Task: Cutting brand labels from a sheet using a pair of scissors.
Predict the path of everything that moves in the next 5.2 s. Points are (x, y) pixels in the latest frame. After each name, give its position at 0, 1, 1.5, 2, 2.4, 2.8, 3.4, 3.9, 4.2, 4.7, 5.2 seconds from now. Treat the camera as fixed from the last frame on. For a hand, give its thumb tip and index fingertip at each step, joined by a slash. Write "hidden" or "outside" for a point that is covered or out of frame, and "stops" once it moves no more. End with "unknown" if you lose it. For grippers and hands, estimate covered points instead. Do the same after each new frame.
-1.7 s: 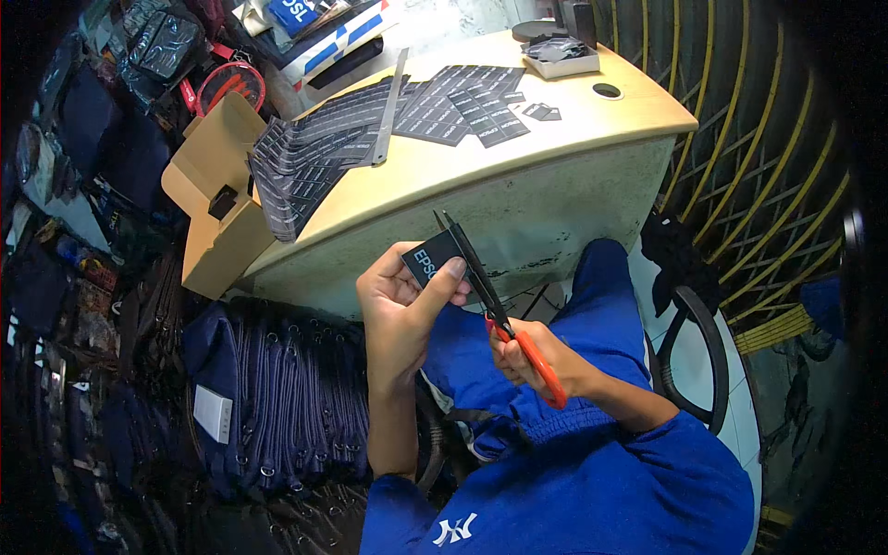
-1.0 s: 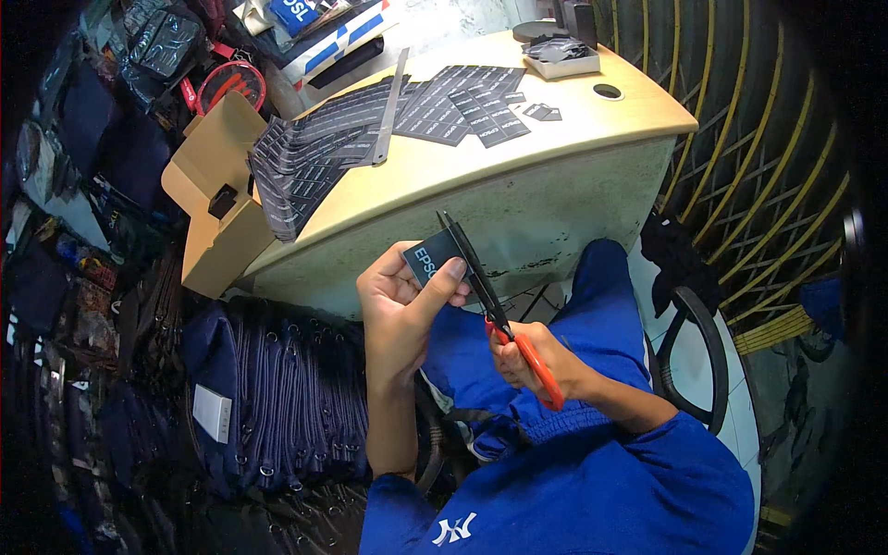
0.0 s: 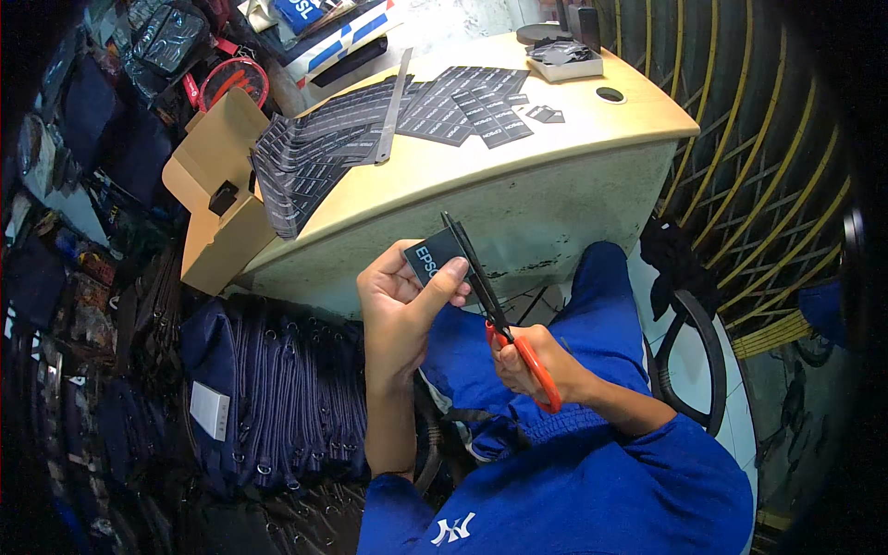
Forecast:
orange-handled scissors: (502, 327) (568, 251) (524, 290) (534, 294) (538, 294) (533, 293) (524, 303) (523, 302) (523, 302) (522, 310) (527, 304)
small black Epson label: (434, 257) (440, 218) (516, 138) (515, 103) hidden hidden hidden hidden hidden hidden hidden
small bunch of cut labels: (545, 114) (545, 114) (545, 114) (545, 114) (550, 113) (542, 74) (553, 58) hidden hidden hidden hidden
left hand: (459, 263)/(449, 255) (452, 224)/(452, 217) (523, 146)/(516, 143) (540, 120)/(512, 96) (555, 131)/(539, 116) (541, 85)/(539, 76) (554, 73)/(550, 54) (559, 73)/(549, 57) (543, 80)/(527, 49) (498, 136)/(462, 108) (483, 128)/(475, 114)
right hand: (496, 352)/(506, 363) (556, 265)/(567, 294) (517, 295)/(523, 308) (527, 301)/(530, 308) (530, 297)/(534, 311) (527, 298)/(530, 311) (519, 309)/(519, 312) (517, 306)/(524, 317) (517, 305)/(524, 319) (514, 312)/(524, 328) (524, 303)/(538, 327)

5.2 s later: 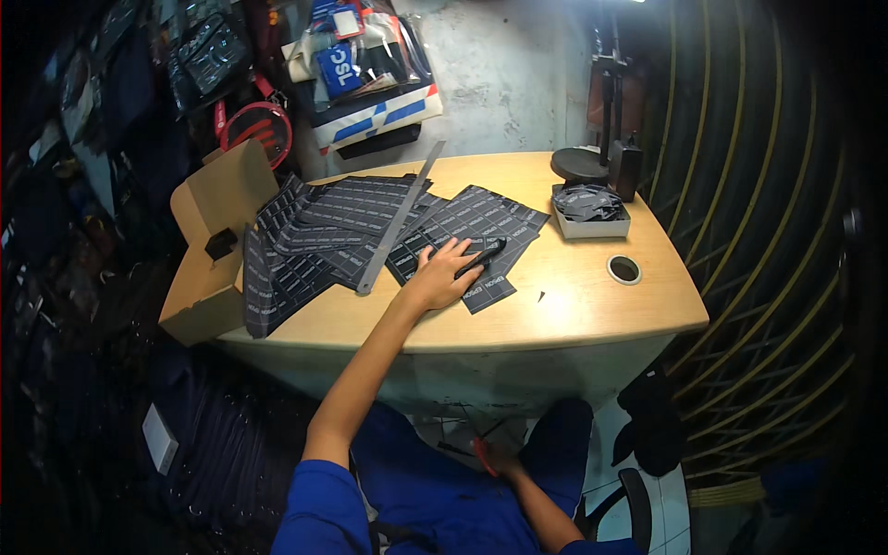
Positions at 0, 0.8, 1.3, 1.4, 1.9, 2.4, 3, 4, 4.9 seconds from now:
orange-handled scissors: (479, 441) (499, 447) (451, 502) (453, 495) (406, 498) (404, 491) (427, 474) (458, 303) (460, 472)
two-column Epson label sheet: (484, 272) (384, 473) (347, 553) (340, 546) outside outside outside (403, 423) (396, 415)
left hand: (477, 275)/(476, 253) (398, 450)/(408, 393) (398, 491)/(415, 459) (398, 493)/(408, 461) (338, 473)/(305, 390) (332, 478)/(228, 415) (361, 494)/(270, 449) (434, 397)/(433, 362) (416, 386)/(415, 378)
right hand: (474, 441)/(484, 463) (469, 459)/(481, 447) (396, 522)/(416, 466) (397, 496)/(418, 466) (374, 502)/(376, 478) (370, 495)/(381, 476) (387, 479)/(395, 461) (455, 329)/(464, 316) (438, 498)/(447, 498)

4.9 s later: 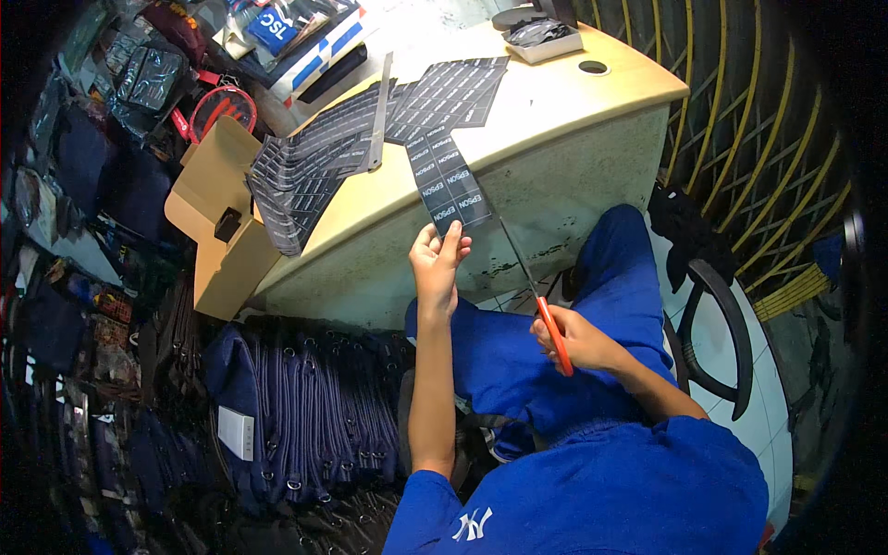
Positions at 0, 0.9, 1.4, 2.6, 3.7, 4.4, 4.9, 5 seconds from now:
orange-handled scissors: (537, 294) (500, 267) stops
left hand: (459, 225)/(455, 221) (465, 223)/(465, 225) (467, 223)/(467, 223) (470, 221)/(471, 221) (472, 222)/(473, 221) (471, 221)/(472, 221) stops
right hand: (529, 331)/(537, 332) (499, 283)/(499, 305) (503, 281)/(498, 305) (509, 275)/(505, 304) (506, 275)/(516, 305) stops

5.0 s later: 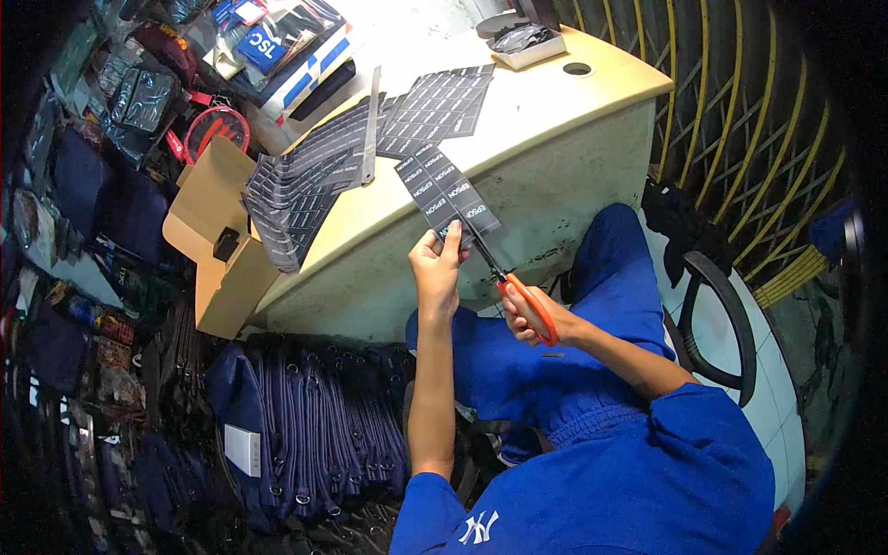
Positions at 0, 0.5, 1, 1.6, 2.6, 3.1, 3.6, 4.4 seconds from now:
two-column Epson label sheet: (445, 197) (452, 194) (453, 195) (454, 196) (453, 198) (459, 196) stops

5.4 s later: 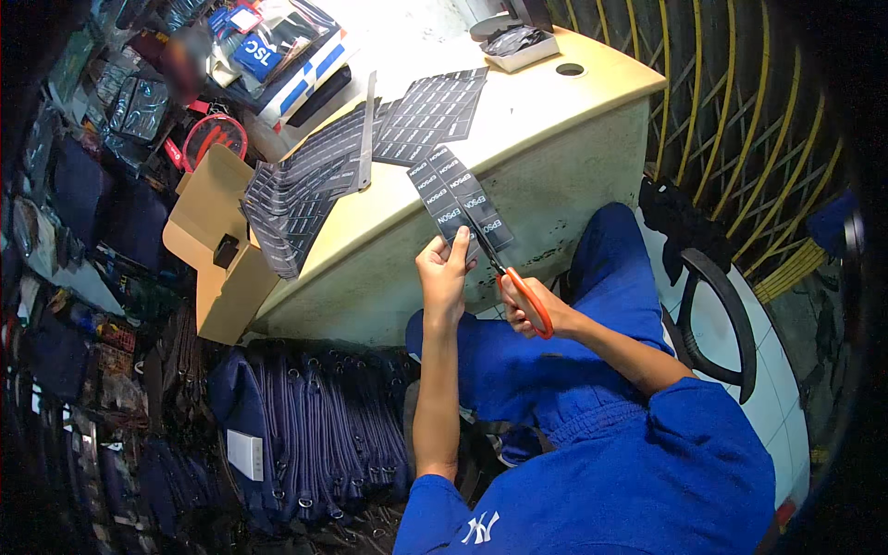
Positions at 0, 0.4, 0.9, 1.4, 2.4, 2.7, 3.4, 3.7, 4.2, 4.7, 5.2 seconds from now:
two-column Epson label sheet: (459, 203) (459, 203) (457, 206) (466, 213) (472, 213) (471, 212) (466, 219) (464, 226) (474, 228) stops
left hand: (464, 229)/(469, 232) (463, 228)/(470, 233) (456, 222)/(467, 226) (461, 224)/(468, 234) (468, 227)/(472, 236) (468, 227)/(473, 234) (467, 226)/(471, 234) (442, 223)/(449, 218) (460, 225)/(466, 226) stops

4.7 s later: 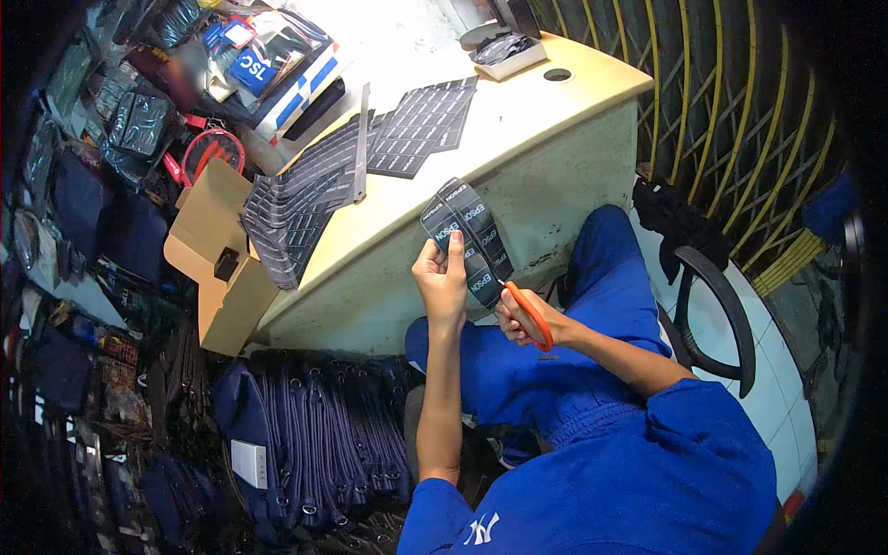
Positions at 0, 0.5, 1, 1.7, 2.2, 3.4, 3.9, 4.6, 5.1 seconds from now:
two-column Epson label sheet: (470, 236) (467, 236) (467, 235) (466, 237) (457, 249) (469, 241) (467, 240) (465, 237) (463, 233)
left hand: (456, 233)/(463, 234) (454, 233)/(460, 233) (454, 233)/(460, 233) (456, 233)/(462, 231) (427, 235)/(436, 230) (455, 235)/(463, 233) stops
right hand: (502, 288)/(514, 322) (502, 286)/(515, 322) (500, 288)/(515, 322) (503, 290)/(518, 320) (494, 307)/(512, 325) (507, 293)/(509, 314) stops

